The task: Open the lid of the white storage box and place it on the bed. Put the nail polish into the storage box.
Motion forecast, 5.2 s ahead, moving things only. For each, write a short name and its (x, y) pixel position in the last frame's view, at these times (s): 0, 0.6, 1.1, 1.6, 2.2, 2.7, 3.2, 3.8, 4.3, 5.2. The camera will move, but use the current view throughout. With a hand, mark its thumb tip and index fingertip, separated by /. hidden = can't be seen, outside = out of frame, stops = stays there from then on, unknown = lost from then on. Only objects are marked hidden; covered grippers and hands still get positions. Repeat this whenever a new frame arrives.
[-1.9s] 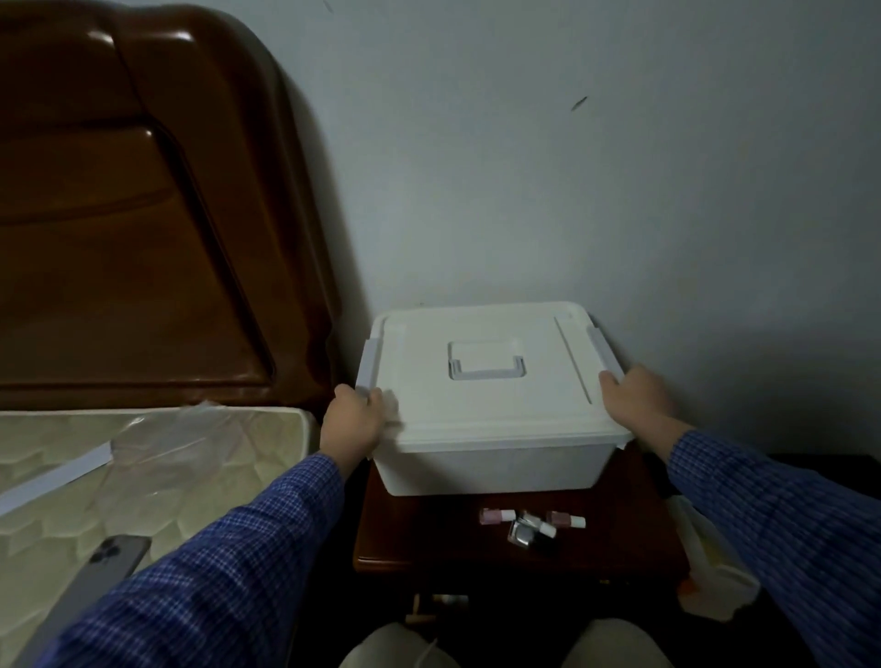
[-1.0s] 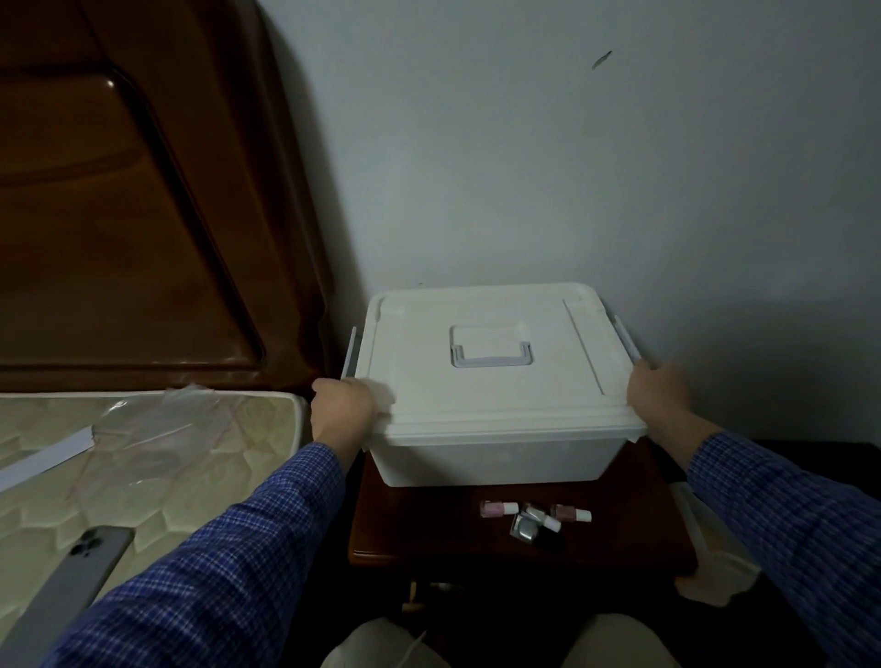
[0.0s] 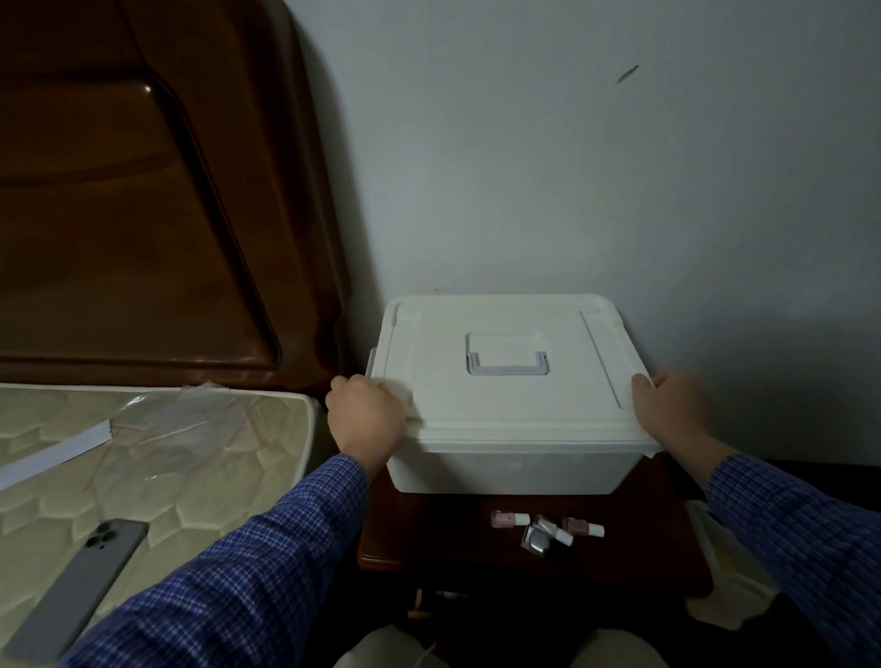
white storage box lid: (509, 366) (484, 324) (279, 353) (121, 489) outside (158, 507) (174, 503) (146, 515) stops
left hand: (375, 381)/(367, 394) (330, 361)/(318, 354) (3, 469)/outside outside outside outside (30, 624)/(27, 631) (402, 525)/(400, 522) (526, 548)/(516, 510) (517, 538)/(513, 501)
right hand: (640, 384)/(647, 405) (611, 349)/(616, 367) (414, 354)/(415, 383) (207, 442)/(233, 471) outside (235, 475)/(223, 465) (261, 487)/(262, 479) (448, 553)/(438, 552) (586, 548)/(587, 525) (600, 527)/(596, 510)

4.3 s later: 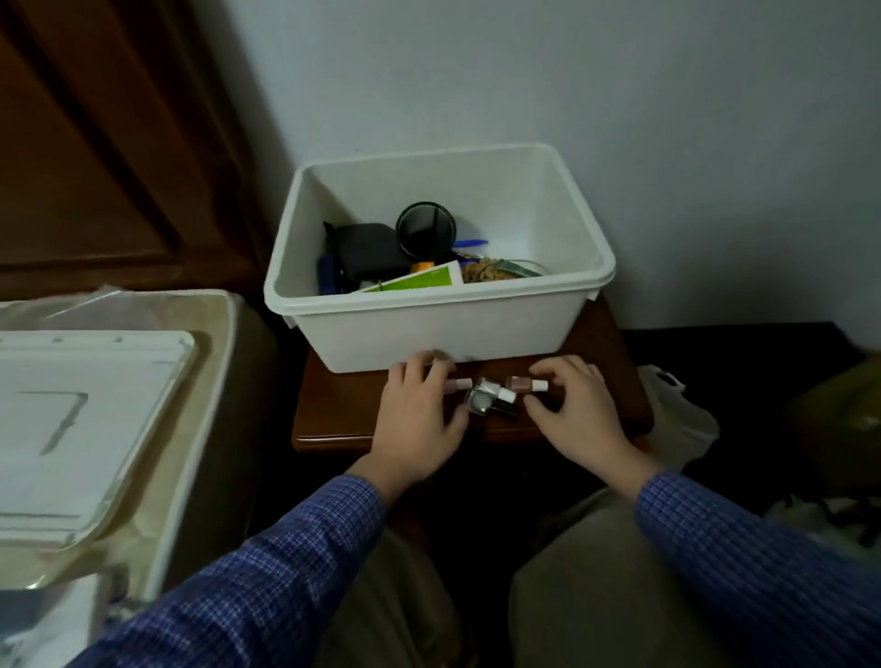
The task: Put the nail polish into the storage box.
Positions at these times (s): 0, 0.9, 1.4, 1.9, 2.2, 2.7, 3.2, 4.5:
light pink nail polish bottle: (456, 386) (455, 383) (452, 379) (423, 383) (436, 390) (446, 391) (458, 398) (426, 159)
dusty rose nail polish bottle: (526, 384) (537, 372) (465, 394) (422, 398) (424, 402) (438, 401) (444, 404) (411, 166)
clear nail polish bottle with white cap: (496, 391) (496, 391) (496, 391) (496, 391) (489, 387) (493, 386) (492, 381) (502, 213)
silver nail polish bottle with black cap: (483, 404) (483, 404) (483, 404) (483, 404) (483, 396) (479, 390) (485, 388) (437, 131)
left hand: (464, 405)/(453, 371) (457, 399)/(452, 366) (444, 382)/(447, 395) (411, 382)/(427, 401) (427, 393)/(438, 404) (438, 385)/(445, 393) (465, 383)/(460, 396) (425, 136)/(432, 152)
right hand: (528, 400)/(528, 377) (543, 380)/(538, 364) (470, 391)/(472, 378) (485, 390)/(500, 351) (472, 403)/(475, 368) (468, 402)/(466, 378) (472, 389)/(470, 371) (509, 215)/(503, 210)

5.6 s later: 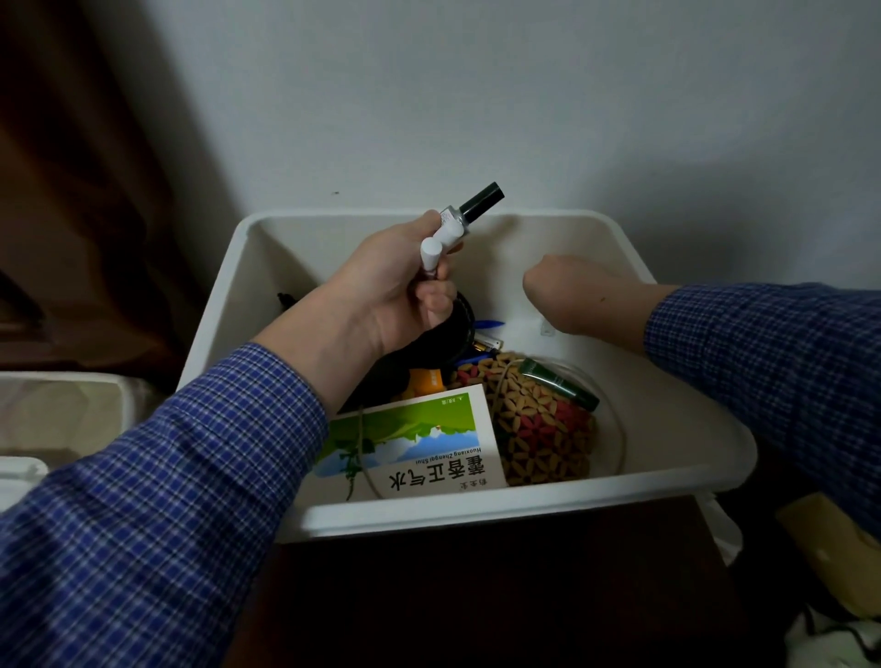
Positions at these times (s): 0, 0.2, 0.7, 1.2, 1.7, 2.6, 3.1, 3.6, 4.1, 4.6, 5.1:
light pink nail polish bottle: (446, 237) (448, 237) (466, 256) (454, 244) (461, 250) (464, 253) (495, 247) (546, 327) (549, 332) (548, 330) (557, 330)
dusty rose nail polish bottle: (431, 253) (432, 254) (449, 270) (438, 257) (442, 263) (448, 269) (453, 271) (449, 260) (453, 259) (465, 264) (481, 265)
silver nail polish bottle with black cap: (465, 213) (468, 215) (492, 237) (530, 289) (525, 319) stops
left hand: (450, 218)/(461, 245) (450, 220)/(460, 246) (467, 231)/(474, 260) (440, 236)/(457, 251) (448, 243)/(455, 262) (446, 243)/(456, 257) (445, 242)/(460, 269) (435, 251)/(450, 258) (431, 270)/(448, 256) (441, 270)/(454, 257) (488, 272)/(465, 258)
right hand: (564, 304)/(558, 305) (566, 291)/(558, 300) (545, 175)/(530, 193) (540, 274)/(539, 269) (536, 305)/(535, 296) (505, 249)/(494, 233) (521, 236)/(512, 230) (551, 324)/(545, 313) (563, 308)/(559, 307) (550, 340)/(555, 304) (491, 250)/(490, 263)

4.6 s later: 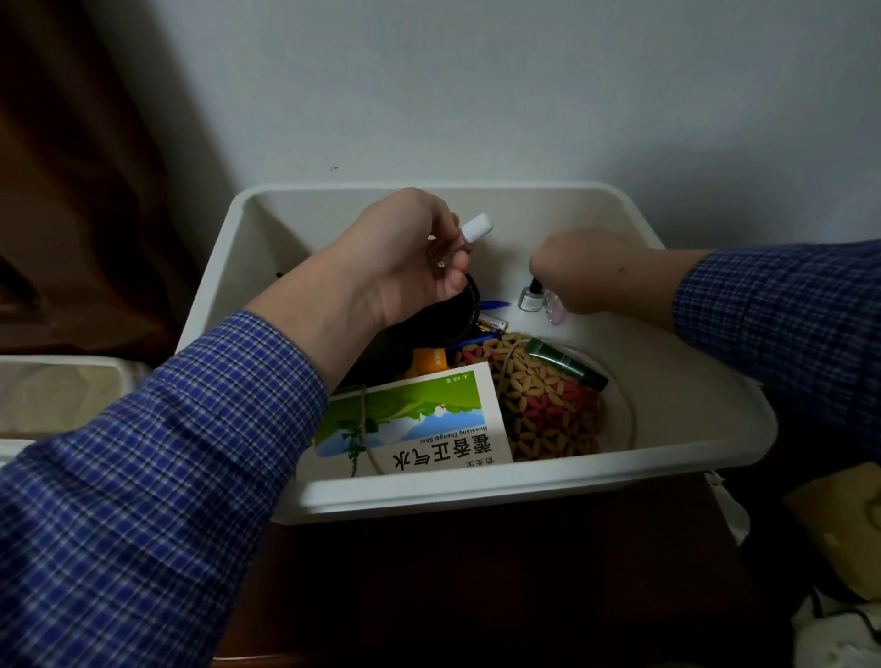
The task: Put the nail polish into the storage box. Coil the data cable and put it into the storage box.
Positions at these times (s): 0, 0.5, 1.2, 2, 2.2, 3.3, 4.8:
dusty rose nail polish bottle: (469, 234) (486, 236) (544, 311) hidden hidden (551, 303) (551, 303)
white data cable: (617, 383) (617, 383) (617, 383) (617, 383) (617, 383) (613, 394) (499, 372)
left hand: (445, 243)/(458, 228) (494, 244)/(469, 229) (466, 239)/(458, 234) (472, 237)/(467, 238) (472, 234)/(467, 237) (517, 377)/(510, 372) (444, 355)/(452, 324)
right hand: (557, 320)/(562, 283) (496, 221)/(496, 236) (564, 317)/(546, 294) (551, 320)/(545, 315) (558, 320)/(556, 325) (553, 379)/(567, 369) (523, 408)/(506, 426)

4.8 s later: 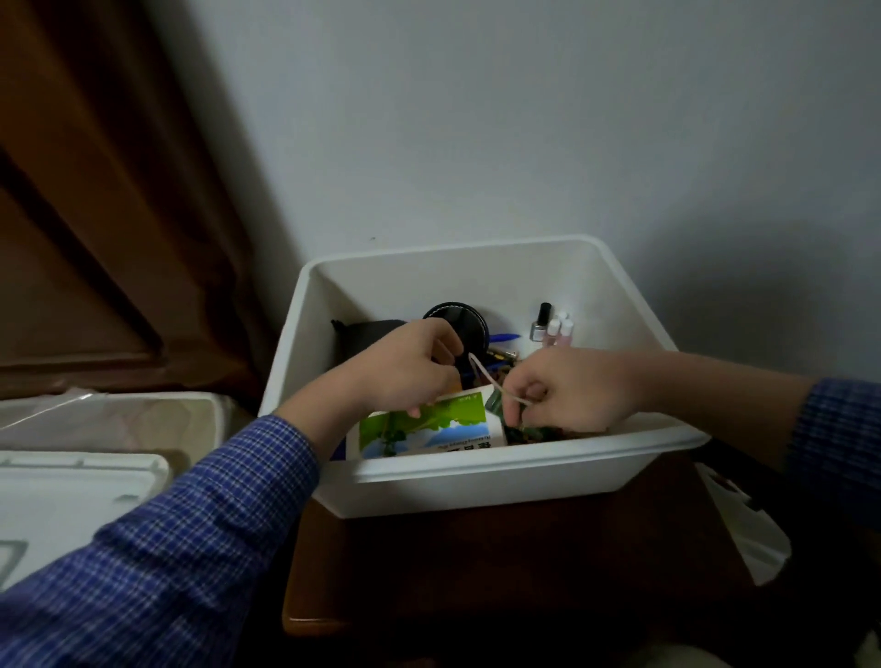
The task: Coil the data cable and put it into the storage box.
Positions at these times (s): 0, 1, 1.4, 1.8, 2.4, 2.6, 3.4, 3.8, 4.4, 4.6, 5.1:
white data cable: (502, 388) (400, 172) (362, 59) outside (460, 229) (511, 188) (463, 259) (496, 343) (510, 316) (511, 271) (503, 275)
green and white medicine box: (427, 427) (399, 425) (387, 425) stops
left hand: (458, 376)/(464, 354) (352, 217)/(356, 253) (152, 46)/(175, 71) outside (465, 170)/(469, 127) (492, 189)/(501, 224) (426, 160)/(438, 182) (468, 245)/(476, 245) (479, 241)/(479, 274) (440, 217)/(450, 248) (475, 217)/(472, 252)
right hand: (520, 414)/(507, 428) (445, 188)/(489, 226) (543, 199)/(551, 243) (568, 198)/(578, 237) (562, 176)/(570, 222) (533, 190)/(523, 219) (477, 251)/(485, 266) (470, 276)/(459, 255) (477, 232)/(473, 238) (491, 235)/(480, 240) (483, 228)/(478, 239)

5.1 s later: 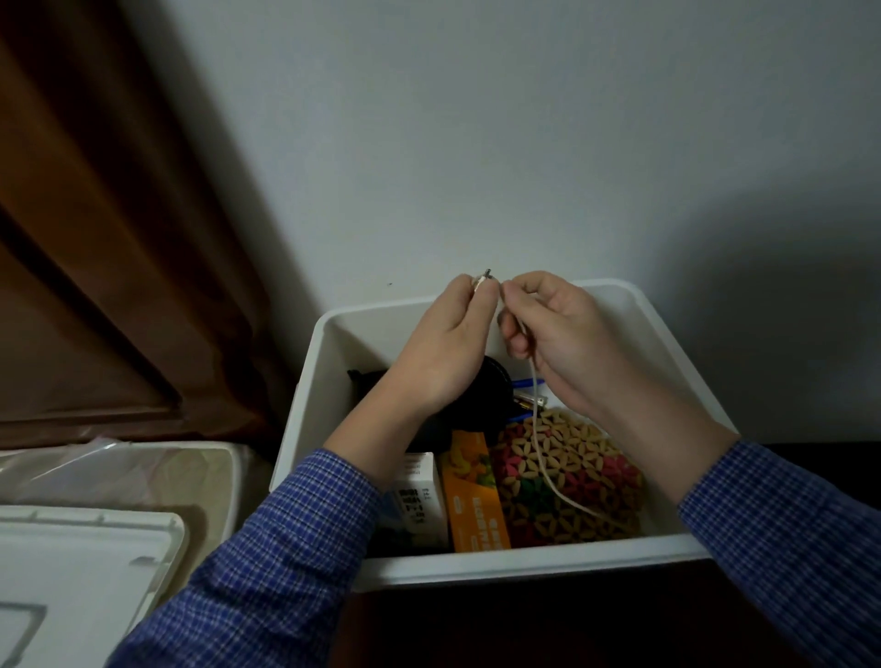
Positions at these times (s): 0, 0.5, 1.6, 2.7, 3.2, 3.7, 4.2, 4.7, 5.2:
white data cable: (526, 337) (530, 396) (418, 324) (549, 347) (532, 386) (556, 368) (502, 297) (451, 317) (333, 317)
left hand: (493, 278)/(491, 317) (497, 274)/(512, 302) (430, 331)/(471, 371) (534, 358)/(515, 421) (535, 402)/(546, 432) (540, 363)/(524, 410) (497, 306)/(508, 354) (500, 302)/(479, 369) (361, 280)/(376, 345)
right hand: (502, 287)/(498, 299) (501, 300)/(492, 288) (459, 408)/(471, 446) (586, 325)/(571, 298) (555, 351)/(542, 381) (594, 297)/(584, 301) (601, 274)/(579, 305) (495, 370)/(461, 366) (454, 421)/(475, 471)

